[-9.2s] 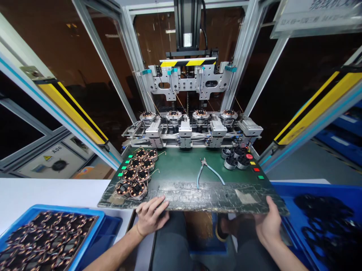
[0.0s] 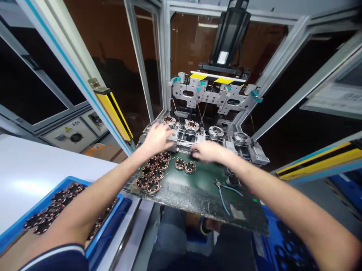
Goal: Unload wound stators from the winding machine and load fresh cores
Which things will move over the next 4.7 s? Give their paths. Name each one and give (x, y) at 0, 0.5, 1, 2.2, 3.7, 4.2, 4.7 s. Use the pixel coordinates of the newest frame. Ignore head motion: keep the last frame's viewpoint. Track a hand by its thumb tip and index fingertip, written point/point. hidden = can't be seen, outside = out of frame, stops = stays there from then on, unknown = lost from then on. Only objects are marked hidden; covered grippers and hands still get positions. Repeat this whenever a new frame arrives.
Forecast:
copper-wound stator: (169, 120) (171, 121) (178, 175) (175, 170) stops
copper-wound stator: (192, 124) (189, 125) (192, 178) (185, 175) stops
bare stator core: (232, 181) (232, 181) hidden (238, 180) (216, 125) (219, 129) (219, 129)
bare stator core: hidden hidden hidden (257, 186) (242, 132) (242, 137) (242, 137)
left hand: (173, 145)/(173, 137) (173, 130)/(169, 123) (170, 179)/(166, 172) (252, 192)/(248, 182) (225, 135)/(223, 124) (228, 134)/(227, 124) (235, 127)/(226, 127)
right hand: (194, 154)/(192, 151) (184, 135)/(189, 132) (190, 176)/(193, 176) (262, 193)/(266, 184) (246, 136)/(247, 130) (245, 149)/(247, 132) (244, 146)/(245, 133)

